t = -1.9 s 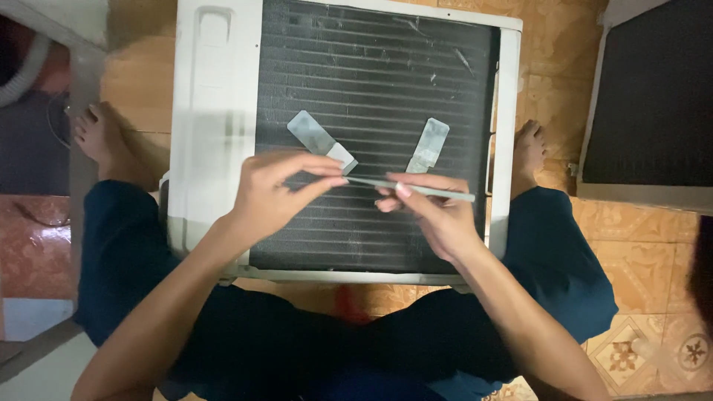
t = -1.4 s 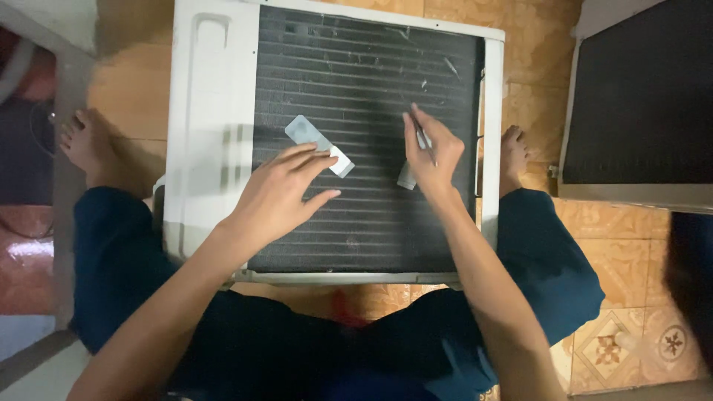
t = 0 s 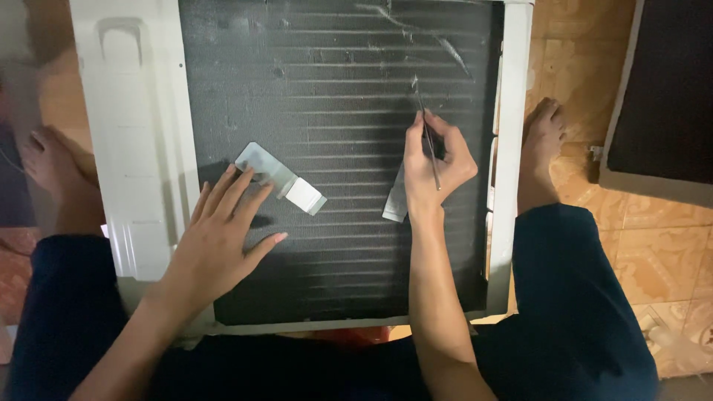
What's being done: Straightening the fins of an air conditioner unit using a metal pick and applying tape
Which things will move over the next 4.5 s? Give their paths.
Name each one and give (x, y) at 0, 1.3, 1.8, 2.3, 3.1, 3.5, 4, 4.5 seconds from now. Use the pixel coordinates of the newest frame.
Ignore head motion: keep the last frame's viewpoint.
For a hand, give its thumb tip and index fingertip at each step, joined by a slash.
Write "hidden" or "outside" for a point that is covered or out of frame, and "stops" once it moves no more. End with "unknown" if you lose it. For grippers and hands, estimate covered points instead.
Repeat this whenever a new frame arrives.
left hand: (282, 238)/(271, 185) (280, 233)/(270, 180) (281, 233)/(271, 177) (278, 233)/(267, 176) (278, 231)/(267, 176) (278, 231)/(267, 176) (275, 231)/(260, 176) (273, 231)/(258, 176)
right hand: (423, 115)/(425, 113) (417, 116)/(417, 117) (414, 113)/(414, 121) (414, 116)/(414, 121) (414, 115)/(415, 117) (413, 112)/(412, 118) (419, 114)/(418, 117) (416, 120)/(414, 131)

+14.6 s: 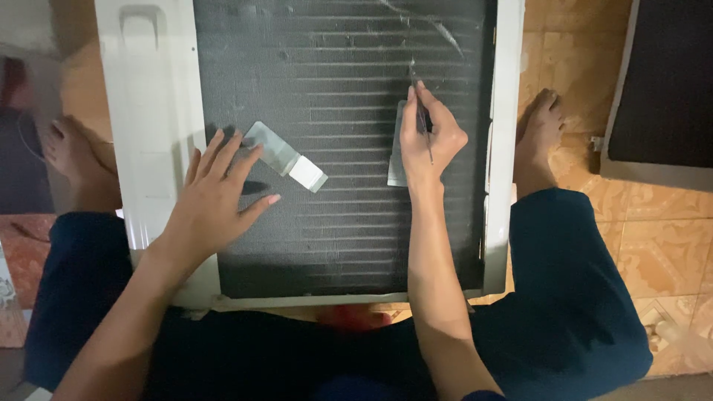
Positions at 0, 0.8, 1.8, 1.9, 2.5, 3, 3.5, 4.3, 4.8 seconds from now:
right hand: (415, 91)/(419, 86) (415, 89)/(418, 82) (419, 90)/(421, 81) (419, 91)/(423, 82) (414, 93)/(420, 85) (416, 94)/(420, 86) (417, 93)/(419, 85) (417, 92)/(420, 83) (416, 89)/(417, 70)

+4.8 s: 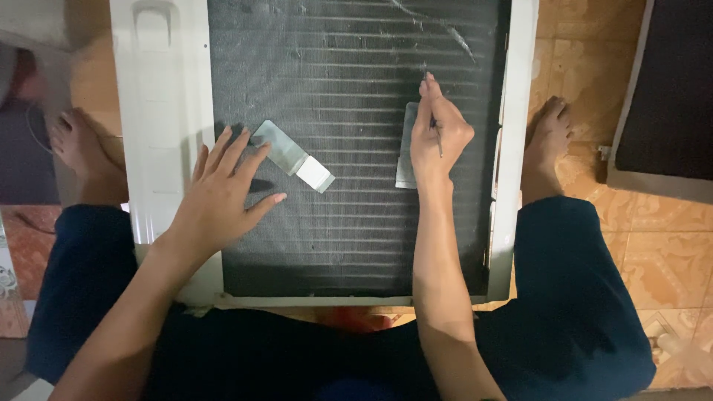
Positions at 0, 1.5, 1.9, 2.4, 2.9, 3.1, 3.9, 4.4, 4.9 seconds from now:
thin metal pick: (435, 118) (436, 120) (432, 102) (474, 148) (450, 144) (450, 141) (438, 137) (439, 133) (442, 121)
left hand: (279, 197)/(267, 146) (281, 196)/(265, 146) (278, 196)/(263, 145) (289, 207)/(276, 155) (333, 191)/(317, 132) (337, 185)/(315, 125) stops
right hand: (429, 91)/(430, 73) (426, 95)/(432, 86) (423, 77)/(426, 61) (477, 119)/(458, 129) (440, 123)/(450, 110) (439, 123)/(446, 113) (435, 116)/(438, 106) (437, 113)/(438, 102) (439, 100)/(443, 90)

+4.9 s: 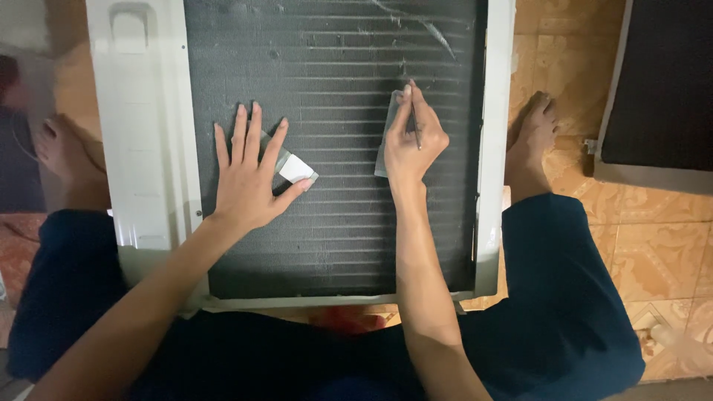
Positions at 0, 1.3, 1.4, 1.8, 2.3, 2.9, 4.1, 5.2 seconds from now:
thin metal pick: (413, 115) (420, 123) (420, 123) (420, 123) (418, 121) (415, 115) (413, 114) (423, 128)
right hand: (408, 93)/(413, 83) (415, 97)/(418, 93) (414, 99)/(417, 91) (416, 99)/(417, 91) (412, 97)/(415, 90) (409, 93)/(413, 82) (408, 91)/(411, 82) (420, 101)/(421, 96)

